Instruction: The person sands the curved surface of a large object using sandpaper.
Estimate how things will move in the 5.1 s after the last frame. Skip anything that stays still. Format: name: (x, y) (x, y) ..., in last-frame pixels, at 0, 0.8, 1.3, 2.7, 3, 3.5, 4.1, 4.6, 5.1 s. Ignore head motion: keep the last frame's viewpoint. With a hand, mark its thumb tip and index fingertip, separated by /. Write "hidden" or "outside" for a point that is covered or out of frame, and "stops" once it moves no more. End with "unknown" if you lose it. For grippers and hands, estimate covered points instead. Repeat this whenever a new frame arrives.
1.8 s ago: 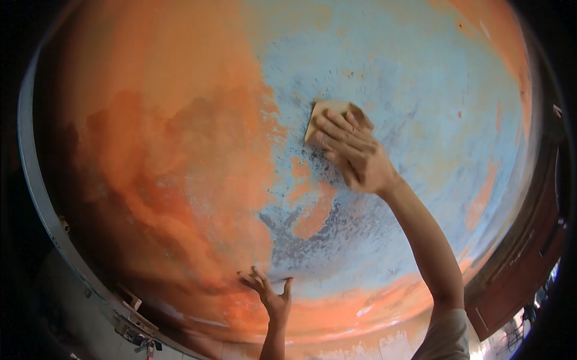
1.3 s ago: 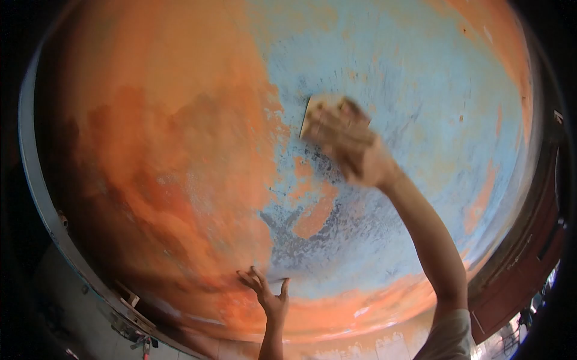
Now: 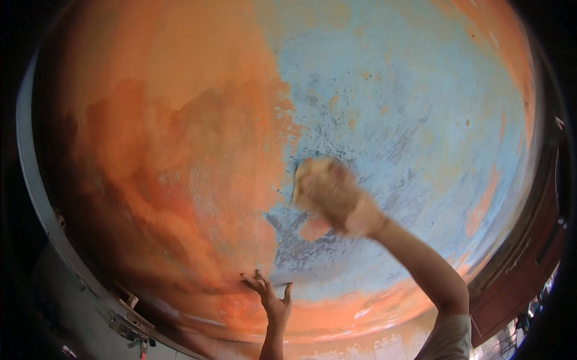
tan sandpaper sheet: (320, 184) (308, 240) (311, 241) (375, 120) (306, 263) (297, 221) (284, 222) (295, 149) (376, 39)
right hand: (325, 207)/(308, 196) (323, 249)/(302, 242) (323, 245)/(305, 243) (357, 162)/(345, 139) (317, 269)/(296, 269) (308, 243)/(291, 232) (294, 242)/(276, 233) (306, 178)/(286, 157) (360, 73)/(345, 47)

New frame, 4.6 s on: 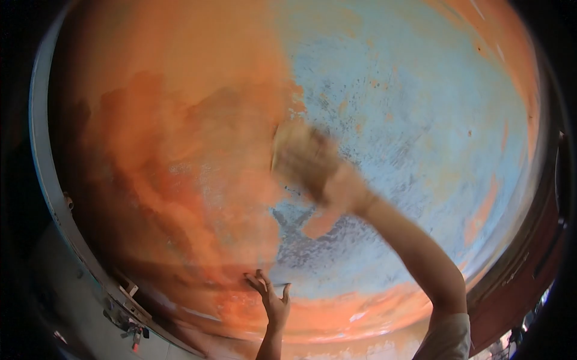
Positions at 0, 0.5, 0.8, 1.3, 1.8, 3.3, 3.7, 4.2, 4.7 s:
tan sandpaper sheet: (299, 148) (379, 49) (306, 211) (307, 90) (423, 26) (295, 212) (394, 77) (355, 171) (334, 189)
right hand: (308, 176)/(291, 156) (363, 81)/(349, 56) (321, 223)/(299, 227) (318, 115)/(289, 90) (404, 39)/(397, 20) (311, 237)/(287, 226) (371, 122)/(361, 98) (357, 193)/(339, 177) (335, 208)/(326, 192)

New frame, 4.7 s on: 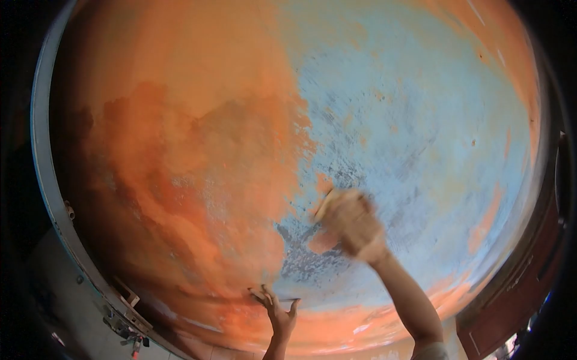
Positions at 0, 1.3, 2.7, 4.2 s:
tan sandpaper sheet: (341, 208) (399, 159) (299, 264) (320, 143)
right hand: (341, 227)/(333, 211) (376, 189)/(372, 168) (303, 267)/(291, 260) (321, 183)/(307, 155)

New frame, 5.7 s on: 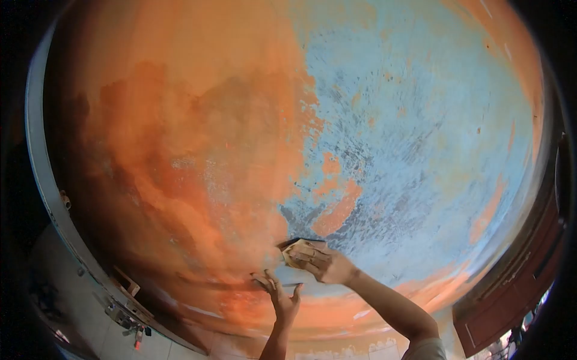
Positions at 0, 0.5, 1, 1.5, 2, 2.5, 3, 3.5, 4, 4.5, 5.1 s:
tan sandpaper sheet: (302, 252) (309, 249) (362, 186) (391, 153) (365, 175) (334, 212) (312, 250) (309, 258) (302, 255) (307, 212) (300, 240)
left hand: (303, 285)/(267, 270) (303, 285)/(267, 271) (303, 285)/(266, 270) (303, 284)/(266, 270) (303, 284)/(266, 270) (303, 286)/(267, 271) (302, 286)/(265, 272) (301, 287)/(267, 272) (302, 286)/(267, 271) (296, 284)/(268, 271) (309, 250)/(316, 240)
right hand: (310, 262)/(294, 254) (318, 256)/(305, 247) (346, 213)/(347, 191) (373, 181)/(374, 157) (349, 206)/(342, 188) (339, 233)/(326, 218) (322, 258)/(304, 250) (319, 265)/(301, 259) (312, 262)/(298, 252) (318, 228)/(304, 212) (308, 263)/(305, 255)

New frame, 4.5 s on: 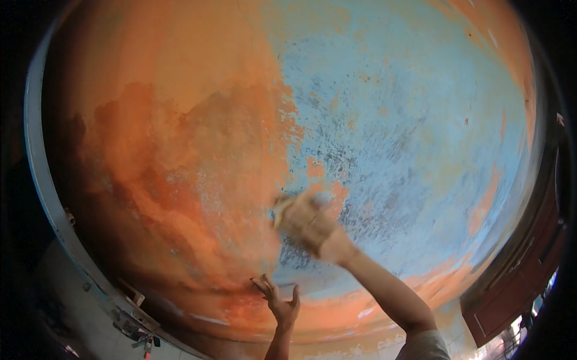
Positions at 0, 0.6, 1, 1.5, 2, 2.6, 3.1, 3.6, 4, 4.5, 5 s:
tan sandpaper sheet: (297, 214) (293, 242) (292, 240) (292, 235) (306, 197) (315, 221) (309, 200) (313, 184) (316, 130) (312, 133) (300, 152)
left hand: (295, 286)/(266, 274) (303, 251)/(308, 241) (304, 252)/(300, 229) (311, 239)/(310, 224) (324, 218)/(327, 198) (326, 229)/(331, 214) (320, 212)/(326, 190) (326, 203)/(335, 185) (335, 164)/(338, 136) (333, 161)/(335, 131) (319, 189)/(328, 172)
right hand: (309, 229)/(293, 214) (303, 264)/(300, 256) (390, 186)/(402, 159) (434, 105)/(452, 93) stops

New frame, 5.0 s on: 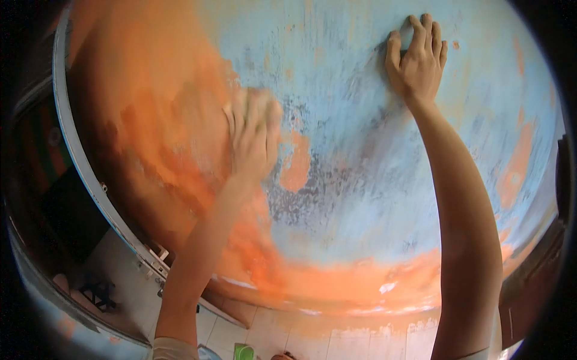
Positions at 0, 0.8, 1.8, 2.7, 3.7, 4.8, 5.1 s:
tan sandpaper sheet: (252, 110) (293, 183) (287, 131) (253, 129) (287, 214) (283, 203) (265, 117)
left hand: (279, 141)/(284, 123) (303, 193)/(307, 175) (312, 159)/(315, 135) (274, 146)/(277, 125) (300, 223)/(298, 205) (298, 212)/(296, 191) (290, 143)/(282, 121)

